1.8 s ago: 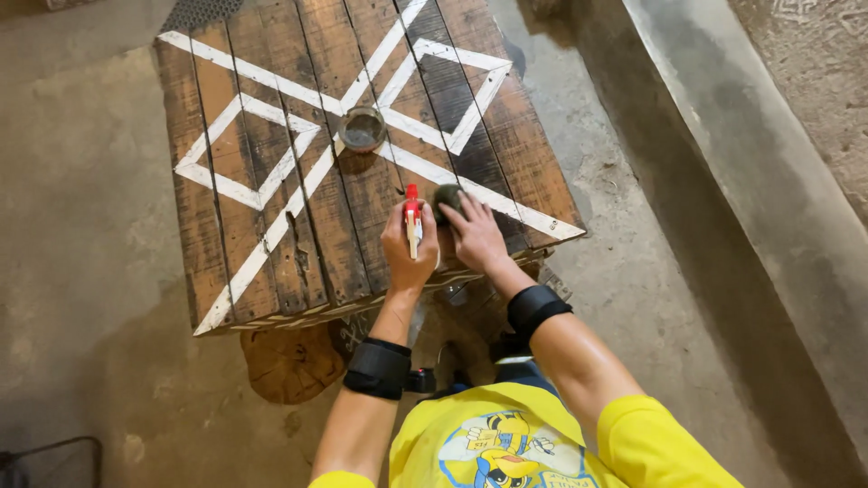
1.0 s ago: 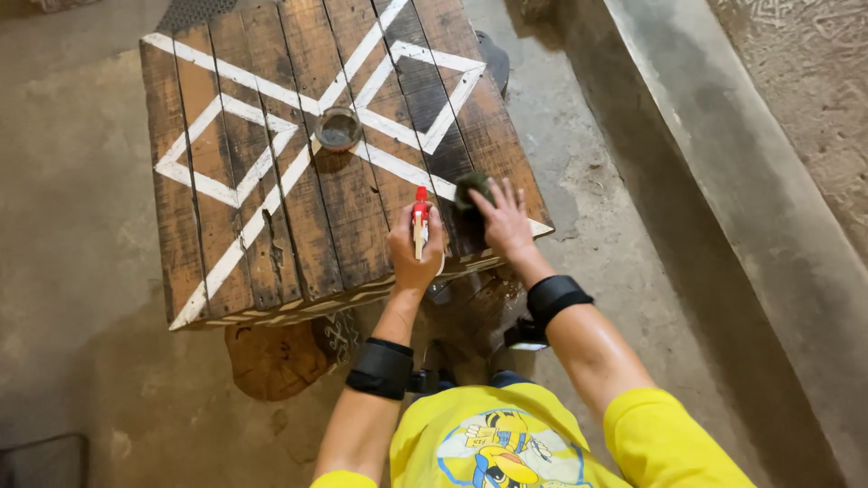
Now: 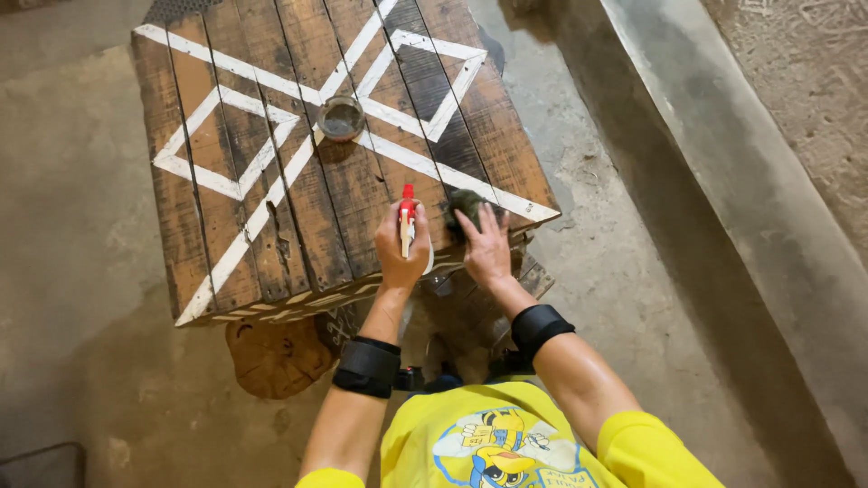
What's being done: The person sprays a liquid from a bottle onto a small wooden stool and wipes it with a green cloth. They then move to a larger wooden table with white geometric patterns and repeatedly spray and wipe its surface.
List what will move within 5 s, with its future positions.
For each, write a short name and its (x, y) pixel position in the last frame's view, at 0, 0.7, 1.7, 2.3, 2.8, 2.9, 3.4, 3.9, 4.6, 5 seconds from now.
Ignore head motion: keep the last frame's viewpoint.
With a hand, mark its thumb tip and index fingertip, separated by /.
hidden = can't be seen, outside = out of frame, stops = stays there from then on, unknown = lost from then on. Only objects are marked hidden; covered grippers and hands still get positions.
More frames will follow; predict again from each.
white spray bottle with red nozzle: (408, 228) (386, 230) (352, 247) (299, 236) (324, 209) (329, 201) (349, 189) (360, 194) (349, 199) (334, 199)
dark green cloth: (467, 211) (508, 185) (417, 201) (411, 203) (410, 186) (412, 181) (419, 163) (448, 151) (449, 153) (439, 150)
left hand: (419, 208)/(417, 205) (397, 211)/(396, 208) (360, 215)/(358, 216) (317, 215)/(314, 216) (347, 185)/(339, 188) (350, 176)/(343, 177) (371, 164)/(361, 168) (394, 170)/(370, 180) (387, 178)/(358, 189) (370, 184)/(343, 187)
right hand: (472, 240)/(458, 208) (507, 212)/(520, 172) (425, 219)/(420, 192) (412, 224)/(413, 189) (411, 208)/(412, 174) (413, 202)/(414, 170) (424, 177)/(423, 149) (447, 171)/(461, 142) (447, 172)/(460, 140) (436, 168)/(449, 138)

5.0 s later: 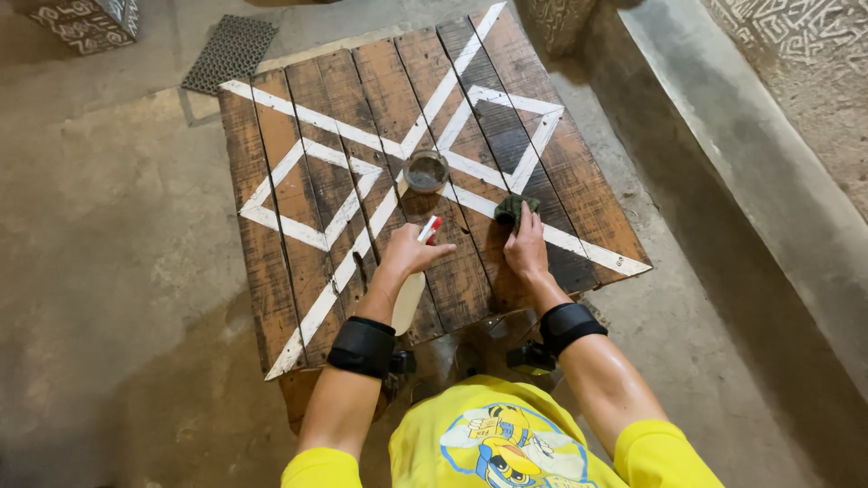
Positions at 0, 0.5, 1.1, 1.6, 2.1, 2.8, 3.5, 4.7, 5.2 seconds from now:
white spray bottle with red nozzle: (416, 266) (399, 261) (385, 219) (385, 197) (384, 190) (387, 191) (411, 181) (379, 206) (390, 218)
dark green cloth: (515, 211) (475, 206) (435, 192) (427, 178) (486, 164) (417, 186) (469, 168) (411, 194) (471, 191)
round glass ashtray: (426, 172) (426, 172) (419, 167) (407, 154) stops
left hand: (454, 251)/(424, 253) (435, 238)/(412, 239) (406, 191)/(391, 191) (403, 174)/(391, 176) (400, 170)/(390, 169) (396, 175)/(391, 170) (425, 170)/(417, 163) (395, 193)/(385, 185) (403, 203)/(397, 197)
right hand: (512, 230)/(525, 200) (480, 223)/(479, 196) (441, 206)/(429, 186) (436, 187)/(426, 169) (482, 185)/(483, 153) (428, 216)/(410, 198) (478, 186)/(466, 158) (421, 225)/(404, 201) (481, 215)/(466, 186)

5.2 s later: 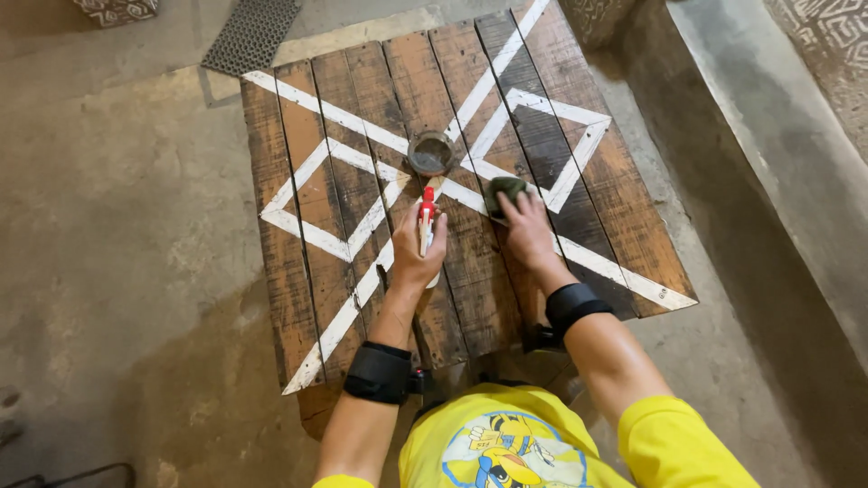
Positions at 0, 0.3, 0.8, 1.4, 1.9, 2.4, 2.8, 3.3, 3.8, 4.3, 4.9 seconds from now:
white spray bottle with red nozzle: (427, 232) (425, 242) (413, 270) (434, 270) (451, 265) (452, 294) (447, 319) (463, 335) (492, 355) (486, 358) (446, 334)
dark green cloth: (506, 197) (534, 198) (476, 217) (459, 247) (538, 221) (510, 237) (473, 271) (485, 280) (591, 251) (588, 252) (517, 238)
left hand: (442, 216)/(435, 209) (441, 227)/(434, 221) (428, 253)/(422, 244) (450, 253)/(441, 245) (467, 250)/(461, 246) (465, 277)/(458, 269) (462, 301)/(456, 293) (482, 316)/(475, 306) (532, 344)/(507, 336) (525, 351)/(497, 342) (470, 310)/(460, 317)
right hand: (515, 223)/(500, 191) (535, 227)/(533, 190) (478, 245)/(468, 215) (479, 278)/(456, 263) (547, 247)/(531, 215) (515, 267)/(504, 236) (492, 303)/(467, 281) (497, 299)/(482, 272) (598, 268)/(609, 240) (593, 269)/(606, 241) (509, 263)/(506, 231)

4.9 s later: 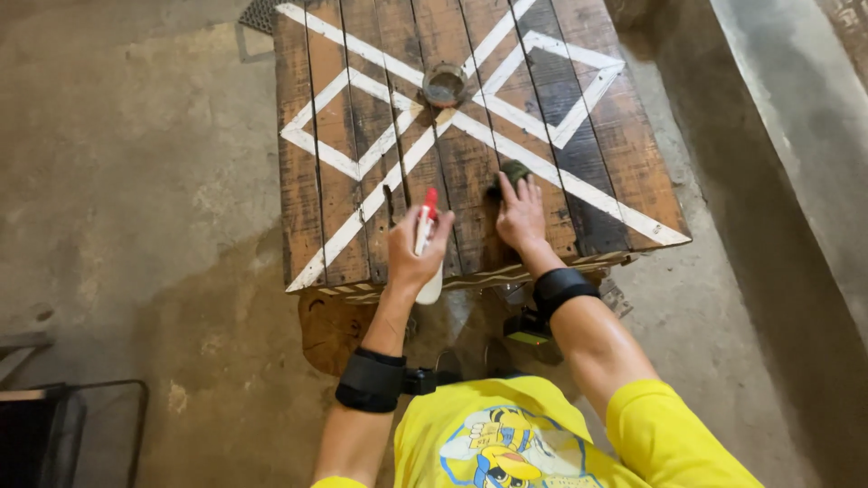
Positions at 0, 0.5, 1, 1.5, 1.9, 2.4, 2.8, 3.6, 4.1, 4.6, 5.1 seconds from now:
white spray bottle with red nozzle: (426, 240) (425, 214) (456, 213) (455, 211) (432, 226) (445, 246) (462, 252) (447, 256) (378, 257) (358, 246) (376, 202)
dark green cloth: (513, 178) (460, 216) (499, 185) (554, 191) (497, 200) (479, 240) (533, 216) (524, 223) (462, 236) (441, 222) (442, 187)
left hand: (450, 218)/(441, 227) (441, 194)/(433, 190) (476, 193)/(467, 190) (474, 197)/(469, 202) (451, 210)/(447, 213) (462, 228)/(456, 224) (479, 233)/(473, 231) (459, 235)/(454, 232) (389, 237)/(386, 234) (372, 229)/(368, 223) (393, 180)/(390, 178)
right hand: (503, 202)/(503, 170) (464, 247)/(452, 231) (510, 209)/(495, 179) (549, 214)/(550, 186) (497, 229)/(489, 202) (495, 270)/(475, 252) (545, 245)/(528, 222) (524, 253)/(516, 221) (465, 264)/(456, 233) (448, 239)/(459, 212) (452, 186)/(454, 166)

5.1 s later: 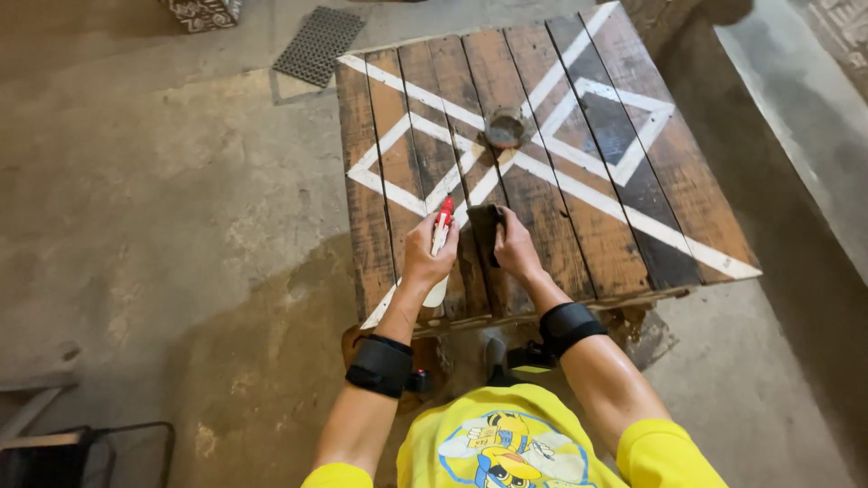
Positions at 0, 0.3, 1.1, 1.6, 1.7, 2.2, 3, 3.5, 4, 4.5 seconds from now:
white spray bottle with red nozzle: (438, 244) (438, 218) (436, 229) (429, 229) (427, 230) (411, 228) (383, 178) (392, 166) (412, 166) (415, 166)
dark green cloth: (488, 225) (482, 212) (483, 201) (480, 206) (480, 206) (483, 201) (446, 144) (460, 143) (431, 154) (454, 146)
left hand: (455, 222)/(451, 220) (456, 194)/(448, 194) (464, 207)/(441, 207) (465, 208)/(438, 207) (462, 209)/(436, 208) (446, 205)/(420, 213) (402, 158)/(388, 160) (408, 148)/(396, 154) (424, 149)/(413, 144) (429, 150)/(417, 149)
right hand: (498, 224)/(499, 205) (474, 227)/(494, 181) (479, 221)/(499, 188) (482, 227)/(496, 195) (482, 227)/(496, 195) (483, 223)/(497, 192) (452, 161)/(447, 133) (456, 165)/(460, 133) (433, 182)/(420, 164) (468, 173)/(454, 145)

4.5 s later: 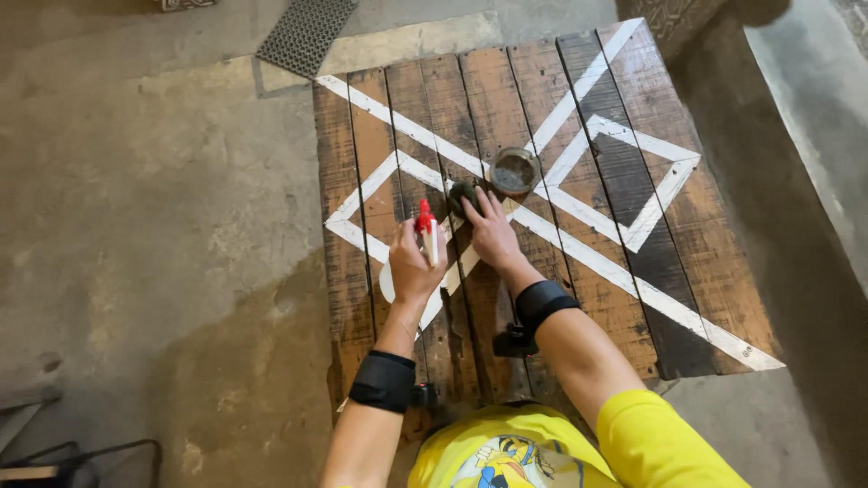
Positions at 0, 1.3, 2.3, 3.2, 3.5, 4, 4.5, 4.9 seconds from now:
white spray bottle with red nozzle: (422, 244) (407, 241) (410, 225) (409, 242) (405, 243) (403, 242) (425, 233) (418, 250)
dark green cloth: (465, 198) (451, 198) (473, 191) (477, 215) (496, 209) (432, 226) (449, 228) (523, 213)
left hand: (438, 228)/(424, 222) (420, 226)/(412, 227) (420, 209)/(415, 210) (420, 230)/(416, 230) (422, 234)/(420, 239) (414, 229)/(409, 229) (434, 222)/(429, 222) (437, 238)/(432, 246)
right hand: (479, 228)/(465, 197) (460, 230)/(446, 199) (478, 220)/(470, 188) (490, 240)/(477, 216) (491, 236)/(496, 202) (439, 255)/(424, 227) (464, 259)/(444, 236) (528, 241)/(520, 210)

